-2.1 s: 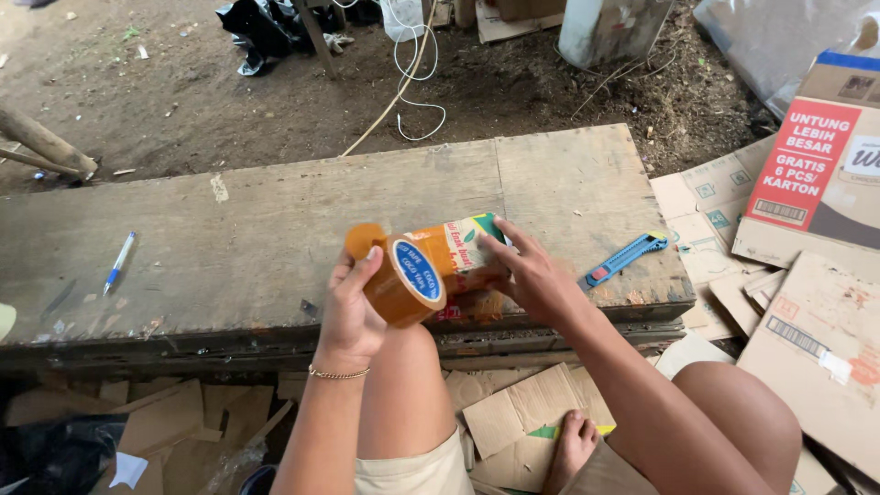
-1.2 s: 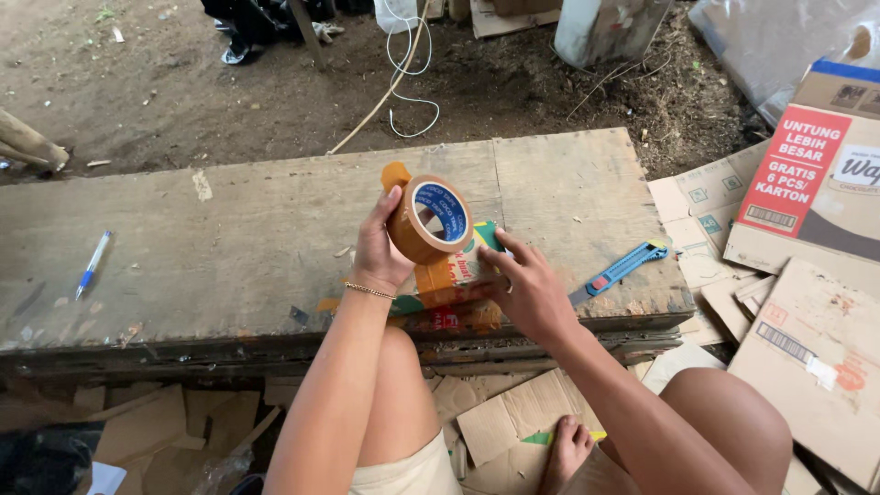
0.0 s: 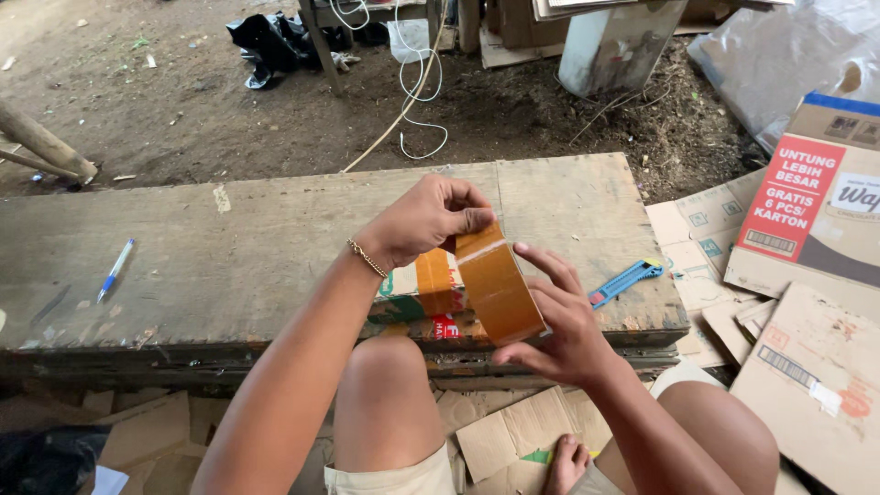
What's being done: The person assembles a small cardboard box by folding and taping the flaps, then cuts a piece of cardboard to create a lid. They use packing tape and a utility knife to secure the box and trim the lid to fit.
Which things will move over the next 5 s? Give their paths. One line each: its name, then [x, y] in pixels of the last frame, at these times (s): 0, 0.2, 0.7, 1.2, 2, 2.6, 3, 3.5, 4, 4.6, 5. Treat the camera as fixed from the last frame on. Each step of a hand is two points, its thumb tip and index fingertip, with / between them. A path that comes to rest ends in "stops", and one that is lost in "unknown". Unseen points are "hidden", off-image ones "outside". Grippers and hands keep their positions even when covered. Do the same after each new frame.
brown packing tape roll: [500, 289] [509, 291] [508, 358] [492, 351] [499, 343] [500, 342] [501, 348] [500, 335] [487, 328] [484, 323] [500, 327]
left hand: [490, 216]/[488, 224] [504, 226]/[501, 230] [493, 214]/[466, 235] [524, 195]/[474, 227] [511, 199]/[473, 226] [508, 211]/[475, 235] [502, 223]/[477, 245] [516, 230]/[478, 230] [501, 199]/[493, 196] [502, 242]/[470, 254] [521, 246]/[474, 266]
right hand: [491, 360]/[503, 302] [491, 338]/[511, 307] [489, 352]/[496, 369] [494, 353]/[489, 335] [499, 342]/[494, 332] [500, 344]/[497, 337] [501, 354]/[499, 350] [499, 341]/[497, 338] [485, 335]/[487, 331] [484, 336]/[490, 334] [497, 332]/[497, 329]

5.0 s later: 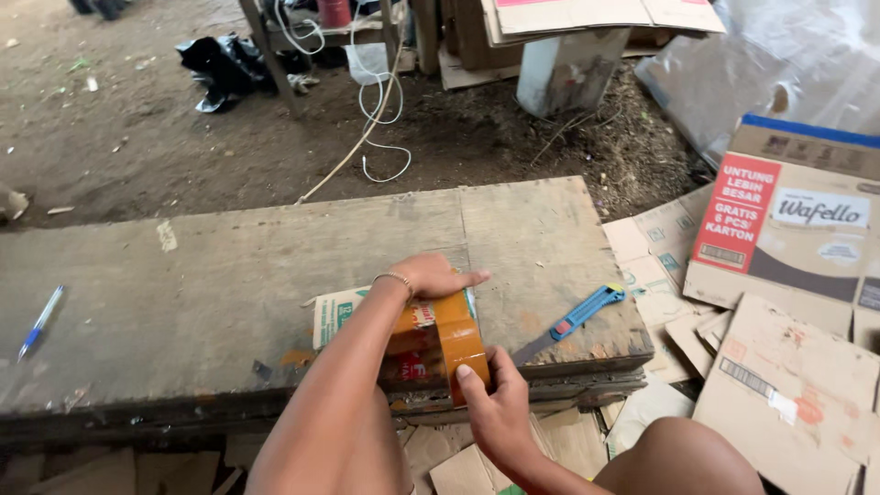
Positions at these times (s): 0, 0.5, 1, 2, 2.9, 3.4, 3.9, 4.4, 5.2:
brown packing tape roll: [466, 362] [470, 363] [470, 342] [445, 253] [471, 362] [474, 355] [469, 331] [464, 309] [457, 293]
small printed cardboard box: [399, 322] [399, 322] [393, 308] [381, 302] [388, 293] [393, 296] [395, 307] [393, 301] [384, 289]
left hand: [484, 276]/[439, 296] [436, 264]/[421, 244] [415, 345]/[415, 278] [438, 338]/[410, 256] [443, 323]/[409, 252] [442, 328]/[413, 268] [439, 309]/[402, 297] [437, 296]/[453, 274] [405, 314]/[390, 258]
right hand: [464, 368]/[464, 364] [470, 367]/[468, 360] [472, 339]/[467, 324] [447, 252]/[436, 258] [469, 340]/[460, 353] [474, 333]/[463, 348] [473, 302]/[457, 316] [469, 286]/[460, 294] [462, 270]/[452, 284]

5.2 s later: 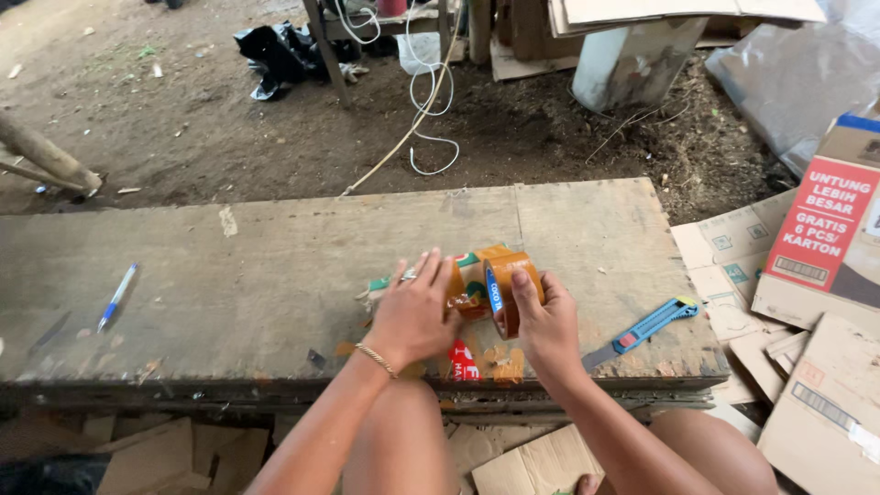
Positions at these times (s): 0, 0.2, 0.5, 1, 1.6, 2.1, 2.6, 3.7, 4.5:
brown packing tape roll: [513, 294] [515, 294] [519, 315] [518, 351] [522, 324] [503, 291] [498, 281] [522, 349] [510, 285]
small printed cardboard box: [440, 286] [444, 287] [446, 286] [447, 280] [446, 312] [439, 310] [430, 306] [445, 277] [442, 295]
left hand: [455, 312]/[443, 254] [482, 322]/[461, 246] [483, 317]/[463, 246] [483, 315]/[460, 243] [484, 320]/[459, 301] [470, 295]/[500, 267] [473, 331]/[458, 256] [482, 318]/[463, 241] [479, 338]/[461, 255]
right hand: [520, 271]/[507, 285] [525, 272]/[510, 284] [525, 297]/[513, 308] [524, 328]/[512, 339] [530, 294]/[514, 306] [501, 277]/[496, 280] [499, 271]/[488, 277] [520, 331]/[519, 343] [516, 265]/[508, 269]

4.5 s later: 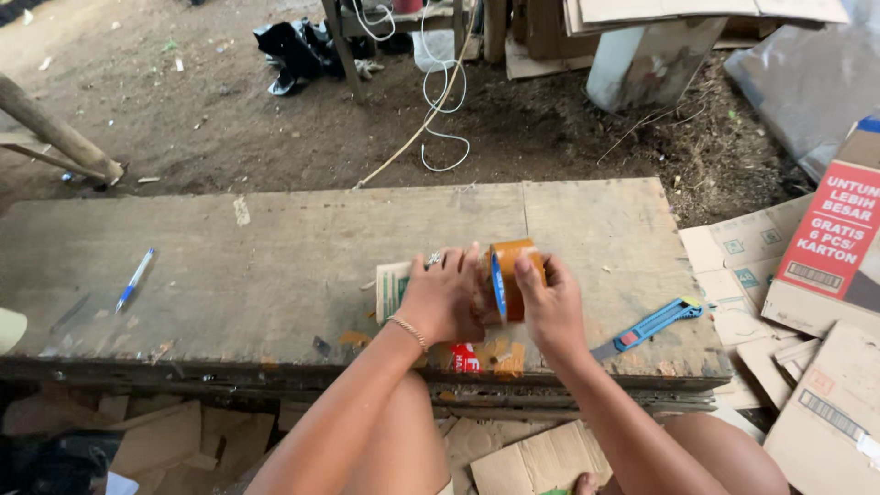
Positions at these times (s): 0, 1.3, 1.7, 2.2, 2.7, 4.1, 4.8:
brown packing tape roll: [516, 281] [538, 361] [532, 344] [521, 319] [525, 324] [527, 296] [539, 396]
small printed cardboard box: [448, 289] [456, 301] [453, 317] [455, 295] [456, 287] [453, 306] [463, 303]
left hand: [484, 332]/[469, 250] [499, 324]/[474, 283] [497, 312]/[492, 302] [487, 283]/[502, 250] [481, 296]/[483, 243] [491, 339]/[481, 265] [495, 342]/[490, 265]
right hand: [522, 260]/[515, 264] [548, 336]/[538, 354] [549, 316]/[529, 330] [526, 303]/[513, 303] [530, 315]/[522, 325] [536, 286]/[521, 301] [544, 367]/[529, 377]

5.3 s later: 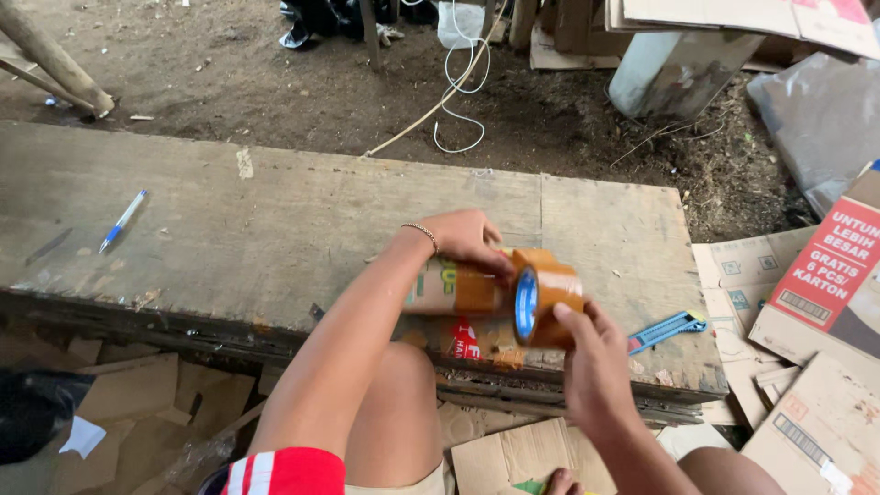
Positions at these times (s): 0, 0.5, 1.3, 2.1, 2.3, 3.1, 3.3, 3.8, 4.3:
brown packing tape roll: [547, 305] [548, 289] [534, 420] [512, 411] [514, 426] [526, 438] [522, 438] [520, 445] [526, 450]
small printed cardboard box: [463, 285] [466, 270] [478, 300] stops
blue utility knife: [656, 333] [656, 333] [656, 333] [656, 333] [656, 333] [699, 306] [696, 285] [713, 311] [718, 386]
left hand: [509, 276]/[494, 247] [511, 314]/[495, 225] [512, 350]/[511, 258] [520, 380]/[504, 353] [523, 388]/[520, 366] [533, 400]/[538, 394] [530, 400]/[533, 395] [525, 407]/[529, 414] [540, 412]/[540, 417]
right hand: [566, 310]/[558, 296] [570, 280]/[549, 284] [546, 406]/[531, 418] [525, 390]/[510, 407] [629, 344]/[630, 329] [648, 331]/[640, 305] [638, 349]/[649, 309] [643, 323]/[631, 322] [664, 383]/[683, 371]

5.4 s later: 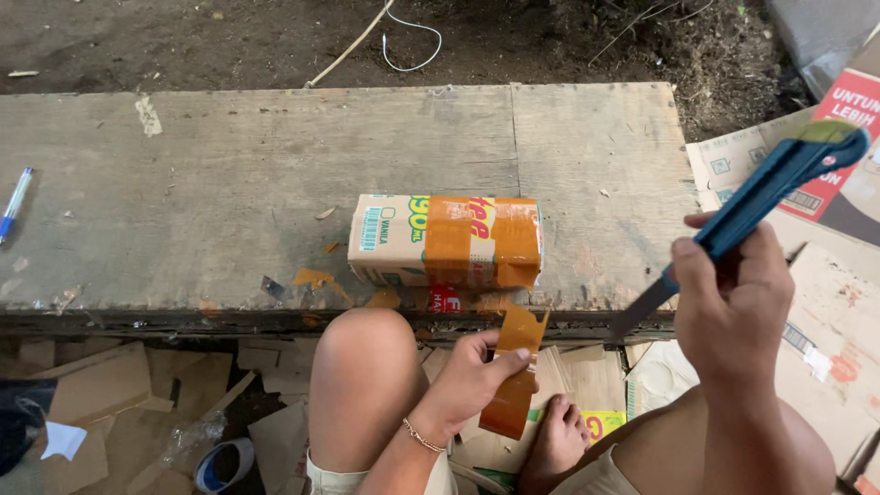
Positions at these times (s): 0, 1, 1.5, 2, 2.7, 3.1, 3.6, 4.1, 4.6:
brown packing tape roll: [509, 395] [501, 436] [447, 435] [510, 446] [490, 449] [373, 240] [322, 193] [392, 193] [392, 193]
small printed cardboard box: [445, 241] [443, 239] [428, 233] [500, 248] [511, 307] [511, 265] [508, 224] [481, 234] [507, 298]
blue utility knife: [743, 217] [588, 215] stops
left hand: [525, 354]/[531, 356] [527, 407]/[529, 402] [474, 403]/[473, 401] [520, 433]/[517, 427] [504, 426]/[512, 414] [356, 208]/[363, 214] [354, 190]/[338, 174] [387, 225]/[415, 174] [434, 264]/[429, 188]
right hand: [685, 241]/[695, 229] [485, 301]/[496, 201] [439, 275]/[444, 177] [498, 312]/[513, 235] [503, 334]/[518, 233] [560, 228]/[507, 227] [532, 250]/[524, 196] [520, 272]/[529, 198] [507, 367]/[512, 220]

